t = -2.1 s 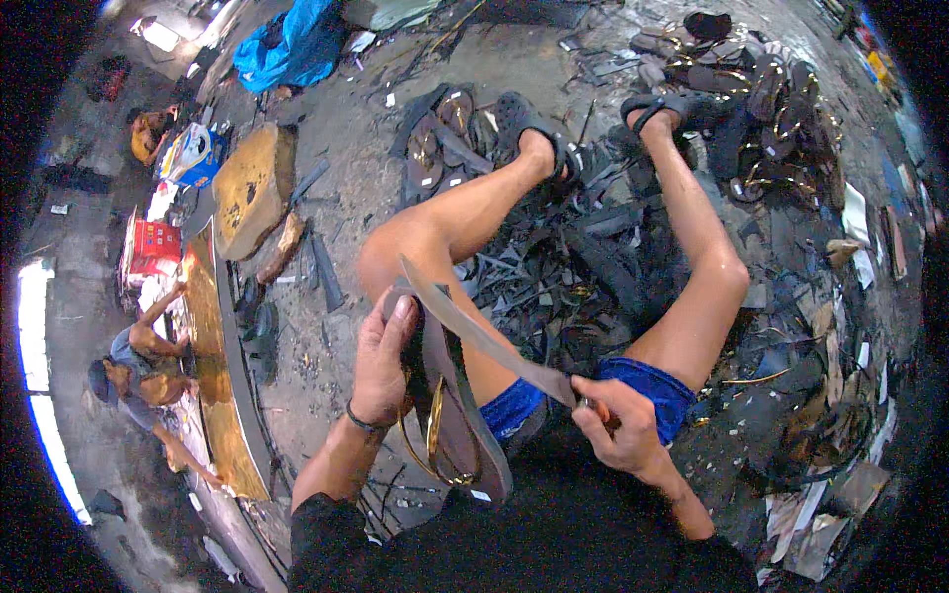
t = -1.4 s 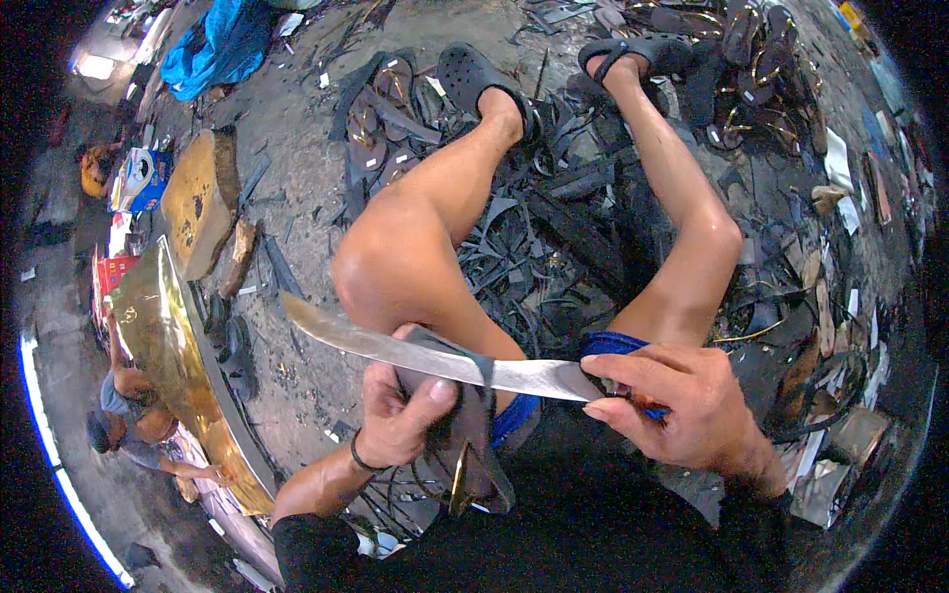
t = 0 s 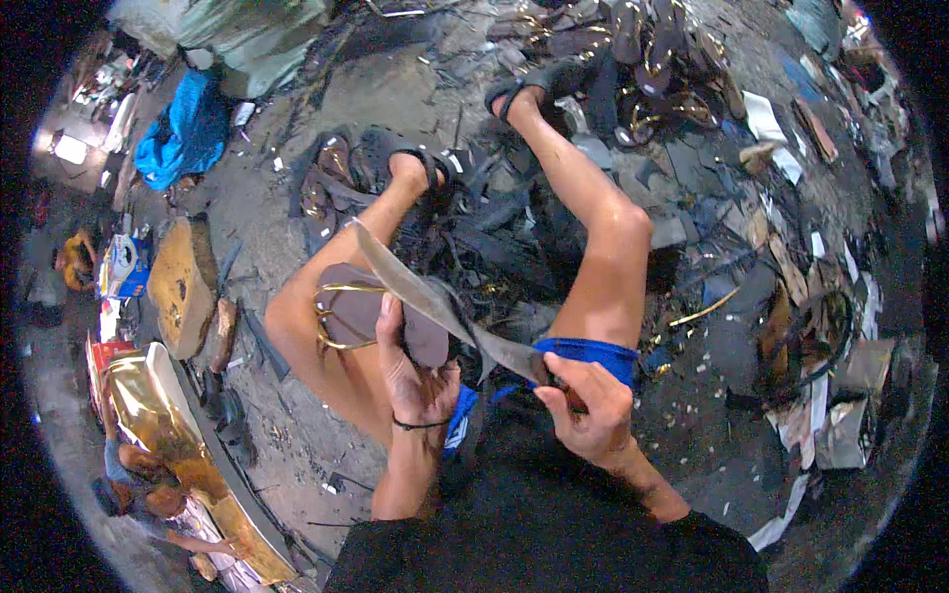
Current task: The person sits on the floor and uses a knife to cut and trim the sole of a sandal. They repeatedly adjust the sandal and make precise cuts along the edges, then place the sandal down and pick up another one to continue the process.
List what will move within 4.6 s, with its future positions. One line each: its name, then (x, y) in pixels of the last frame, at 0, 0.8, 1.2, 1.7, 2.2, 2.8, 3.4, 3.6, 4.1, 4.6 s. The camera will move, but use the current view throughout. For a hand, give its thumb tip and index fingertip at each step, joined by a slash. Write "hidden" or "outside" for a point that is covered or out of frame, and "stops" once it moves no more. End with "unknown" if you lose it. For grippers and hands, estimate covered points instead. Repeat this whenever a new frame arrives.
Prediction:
long knife with orange handle: (467, 329) (441, 352) (474, 395) (456, 355) (684, 173) (679, 223) (716, 271) (682, 268) (699, 302) (662, 283)
brown sandal with gold straps: (383, 314) (396, 372) (386, 363) (409, 375) (650, 44) stops
brown sandal with gold straps: (316, 196) (316, 196) (316, 196) (316, 196) (316, 196) (316, 196) (271, 140) (422, 209) (426, 218) (438, 218)
brown sandal with gold straps: (335, 163) (335, 163) (335, 163) (335, 163) (335, 163) (335, 163) (324, 172) (469, 221) (460, 236) (468, 237)
pair of sandals on a grey rubber sheet: hidden hidden hidden hidden (310, 300) (331, 289) (144, 256) (338, 293) (348, 314) (343, 318)
left hand: (373, 308)/(397, 292) (401, 380)/(426, 370) (392, 364)/(418, 351) (432, 379)/(437, 369) (248, 346)/(245, 340) (301, 337)/(284, 327) (72, 276)/(61, 258) (236, 311)/(233, 307) (293, 318)/(276, 303) (426, 258)/(414, 263)
right hand: (525, 392)/(540, 359) (493, 390)/(496, 368) (550, 441)/(552, 415) (490, 391)/(493, 374) (700, 181)/(671, 159) (666, 250)/(660, 243) (709, 282)/(697, 273) (686, 274)/(674, 275) (694, 325)/(695, 325) (654, 349)/(658, 338)

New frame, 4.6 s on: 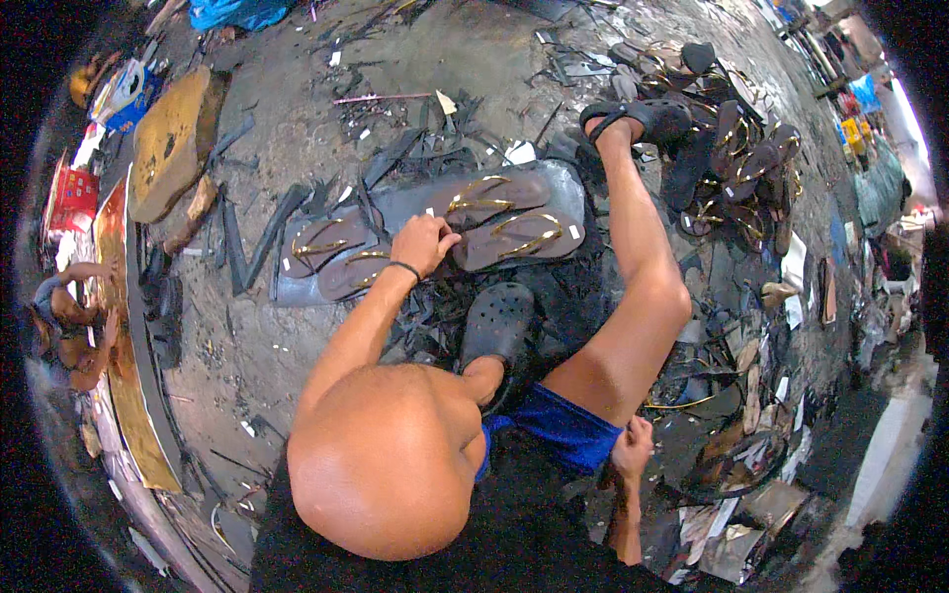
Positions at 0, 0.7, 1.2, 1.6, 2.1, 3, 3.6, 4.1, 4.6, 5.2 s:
long knife with orange handle: (663, 369) (625, 302) (519, 286) (467, 281) (445, 234) (544, 234) (544, 223) (556, 256) (514, 270) (505, 262)
brown sandal with gold straps: (489, 199) (489, 199) (489, 199) (475, 185) (483, 181) (495, 196) (426, 247) (464, 217) (470, 207) (471, 210)
brown sandal with gold straps: (516, 240) (516, 240) (516, 240) (512, 206) (520, 199) (526, 236) (477, 228) (550, 217) stops
pair of sandals on a grey rubber sheet: (341, 258) (348, 257) (337, 255) (322, 242) (329, 253) (278, 237) stops
left hand: (459, 238)/(442, 235) (396, 192)/(378, 175) (415, 285)/(427, 236) (409, 245)/(408, 212) (415, 244)/(411, 221) (408, 244)/(391, 187) (437, 254)/(410, 241) (468, 279)/(472, 247) (478, 260)/(477, 251) (484, 271)/(483, 250)
right hand: (624, 421)/(631, 412) (623, 342)/(613, 328) (518, 345)/(522, 330) (479, 344)/(493, 327) (465, 278)/(478, 270) (516, 264)/(530, 264) (500, 255)/(513, 255) (541, 293)/(557, 280) (515, 323)/(532, 320) (506, 278)/(513, 268)

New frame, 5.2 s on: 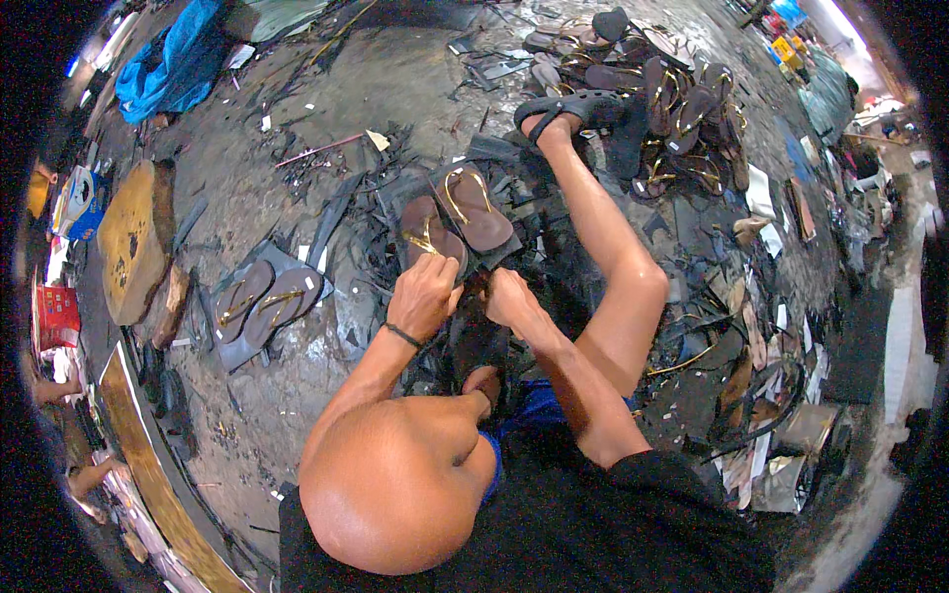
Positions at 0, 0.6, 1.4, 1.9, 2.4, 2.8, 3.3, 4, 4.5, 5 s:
long knife with orange handle: (477, 276) (439, 218) (615, 190) (684, 287) (474, 450) (474, 446) (469, 309) (525, 310) (566, 348) (523, 432)
brown sandal with gold straps: (430, 237) (416, 245) (521, 407) (458, 464) (422, 514) (455, 507) (500, 438) (438, 373) (424, 357) (422, 386)
left hand: (457, 291)/(451, 272) (424, 300)/(414, 271) (519, 330)/(497, 263) (433, 346)/(408, 289) (383, 445)/(385, 413) (452, 471)/(453, 443) (499, 440)/(429, 332) (476, 374)/(477, 349) (428, 342)/(445, 319) (431, 387)/(438, 364)
right hand: (481, 291)/(486, 280) (448, 208)/(447, 212) (546, 346)/(536, 305) (648, 385)/(663, 355) (547, 478)/(548, 455) (578, 473)/(579, 442) (558, 412)/(578, 390) (553, 399)/(568, 378) (566, 414)/(581, 375) (571, 472)/(577, 448)

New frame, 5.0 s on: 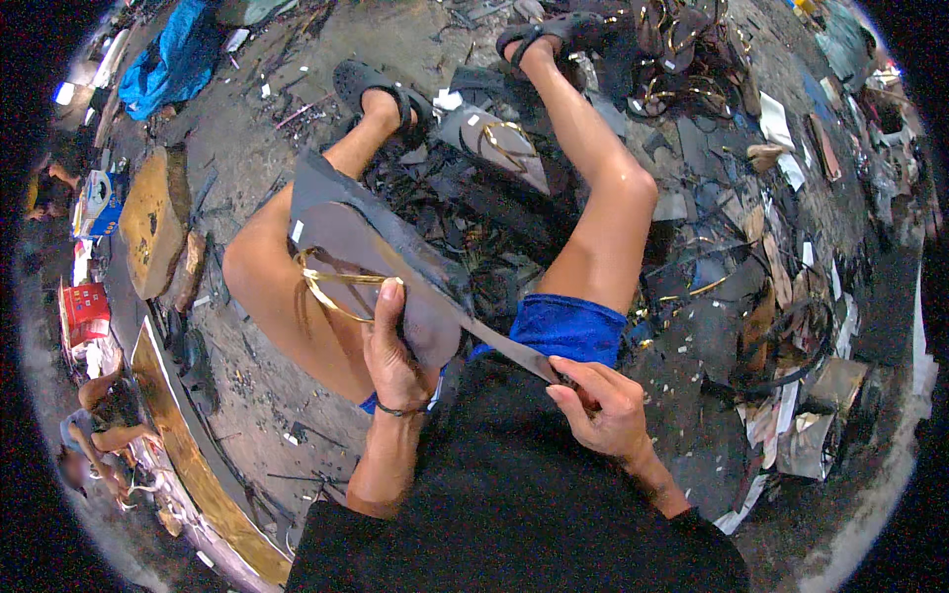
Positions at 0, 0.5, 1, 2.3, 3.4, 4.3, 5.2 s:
long knife with orange handle: (497, 341) (480, 361) (385, 270) (494, 142) (436, 372) (361, 287) (406, 339)
brown sandal with gold straps: (378, 282) (373, 304) (368, 301) (411, 246) (368, 393) (412, 380) (387, 392)
left hand: (390, 284)/(404, 267) (386, 320)/(391, 307) (387, 321)/(399, 305) (436, 272)/(440, 272) (287, 281)/(308, 283) (410, 323)/(401, 303) (334, 314)/(338, 296)
right hand: (551, 390)/(558, 361) (507, 392)/(507, 360) (451, 318)/(437, 286) (491, 208)/(469, 236) (523, 417)/(519, 388) (470, 324)/(471, 292) (513, 375)/(509, 335)

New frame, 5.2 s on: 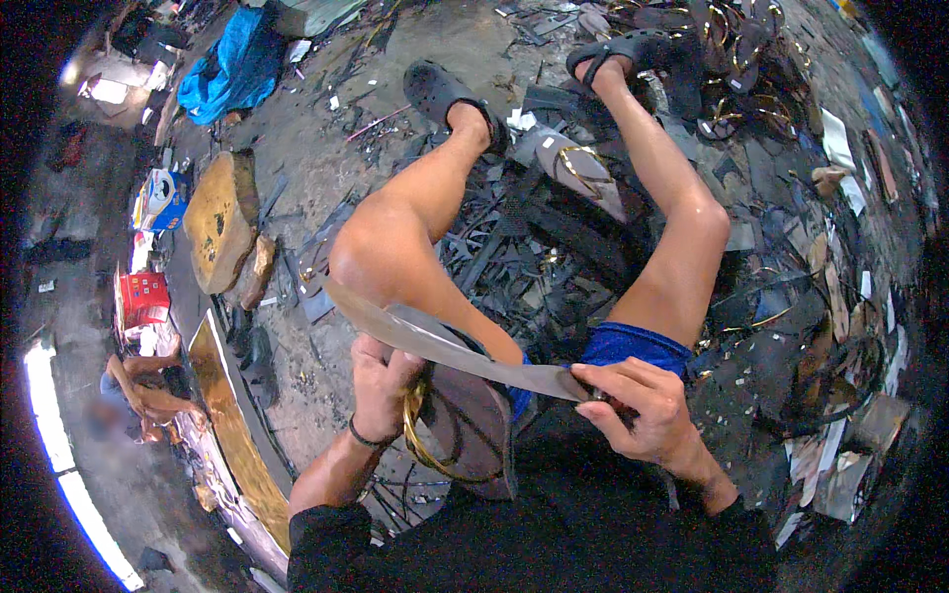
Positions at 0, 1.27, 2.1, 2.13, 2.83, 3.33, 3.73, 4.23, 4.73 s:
long knife with orange handle: (482, 366) (558, 299) (545, 347) (546, 348) (465, 322) (437, 198) (493, 311) (444, 351) (505, 226)
brown sandal with gold straps: (460, 415) (428, 256) (429, 296) (429, 293) (429, 310) (453, 324) (484, 370) (463, 413) (460, 298)
left hand: (415, 341)/(418, 321) (464, 254)/(478, 242) (475, 338)/(486, 320) (473, 339)/(486, 322) (433, 353)/(459, 346) (463, 376)/(476, 364) (450, 312)/(445, 286) (371, 316)/(395, 309) (344, 224)/(382, 213)
right hand: (580, 407)/(580, 369) (610, 382)/(623, 355) (593, 403)/(601, 376) (587, 397)/(594, 370) (532, 375)/(531, 347) (455, 219)/(460, 224) (479, 328)/(492, 299) (522, 386)/(521, 355) (550, 330)/(564, 315)

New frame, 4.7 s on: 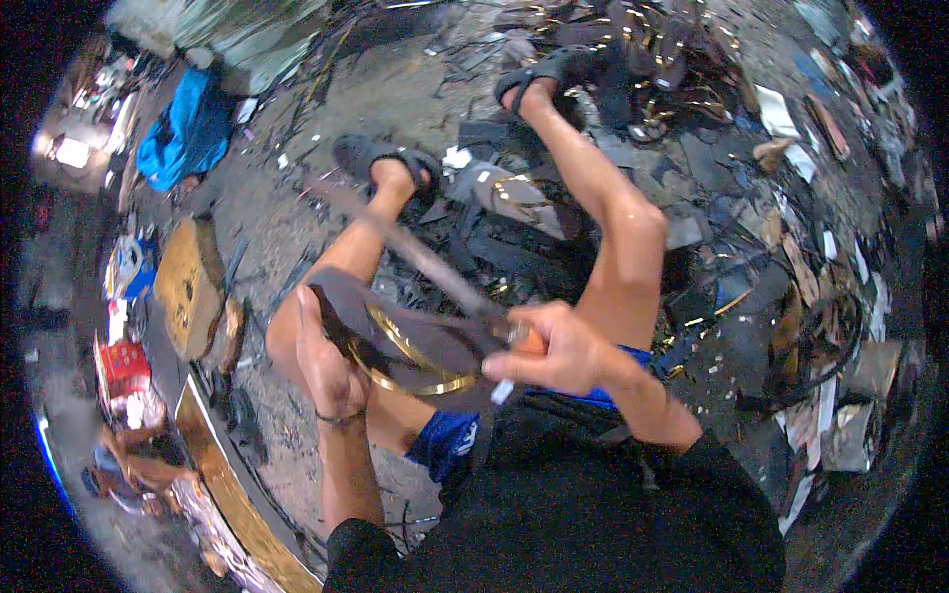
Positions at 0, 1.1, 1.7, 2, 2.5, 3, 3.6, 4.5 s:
long knife with orange handle: (437, 271) (684, 226) (591, 137) (543, 229) (588, 343) (476, 403) (409, 390) (527, 371)
brown sandal with gold straps: (520, 205) (458, 206) (491, 387) (489, 393) (351, 397) (392, 459) (420, 448) (374, 300)
left hand: (295, 291)/(329, 275) (443, 209)/(416, 179) (448, 293)/(445, 280) (457, 326)/(428, 316) (301, 318)/(322, 296) (375, 398)/(389, 371) (460, 422)/(466, 394) (385, 309)/(419, 286)
right hand: (493, 361)/(508, 343) (685, 272)/(694, 254) (595, 197)/(544, 221) (523, 328)/(497, 334) (583, 369)/(587, 334) (562, 431)/(559, 404) (524, 402)/(505, 364) (554, 411)/(569, 379)

